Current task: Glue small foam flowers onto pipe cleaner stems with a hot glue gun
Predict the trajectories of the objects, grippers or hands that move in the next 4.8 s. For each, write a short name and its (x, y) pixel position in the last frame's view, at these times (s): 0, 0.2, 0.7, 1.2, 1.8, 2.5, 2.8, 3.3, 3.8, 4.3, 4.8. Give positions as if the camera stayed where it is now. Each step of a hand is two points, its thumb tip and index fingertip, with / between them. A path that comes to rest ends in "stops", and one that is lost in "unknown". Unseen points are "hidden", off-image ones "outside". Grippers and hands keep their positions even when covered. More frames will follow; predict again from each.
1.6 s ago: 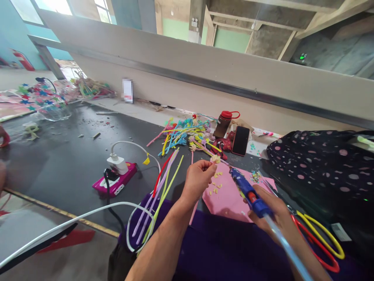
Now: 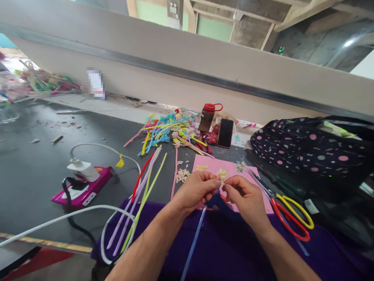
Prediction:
pink pipe cleaner with pale yellow foam flower: (209, 193) (210, 193) (208, 192) (212, 197) (212, 198) (212, 198) (213, 198) (210, 195) (191, 199) (204, 186) (205, 199)
left hand: (222, 182)/(217, 188) (224, 183)/(218, 189) (220, 184)/(217, 191) (220, 191)/(217, 196) (218, 192)/(219, 196) (218, 192)/(219, 196) (218, 193)/(219, 196) (219, 187)/(217, 192) (214, 170)/(211, 178) (211, 165)/(214, 167) (210, 168)/(215, 171)
right hand: (226, 186)/(225, 188) (226, 186)/(225, 189) (241, 187)/(238, 190) (232, 189)/(229, 192) (231, 190)/(230, 194) (230, 191)/(231, 196) (230, 192)/(231, 196) (237, 187)/(231, 184) (234, 187)/(228, 182) (223, 197)/(215, 196) (211, 191)/(204, 190)

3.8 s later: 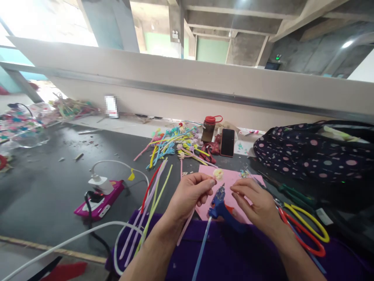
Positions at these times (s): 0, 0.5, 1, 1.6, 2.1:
pink pipe cleaner with pale yellow foam flower: (195, 208) (207, 195) (208, 207) (217, 205) (217, 206)
left hand: (214, 180)/(213, 187) (212, 175)/(215, 177) (211, 178)/(216, 180) (217, 182)/(218, 182) (214, 180)/(214, 182)
right hand: (236, 195)/(230, 191) (225, 205)/(218, 205) (213, 200)/(207, 199) (216, 194)/(213, 198) (214, 202)/(212, 209)

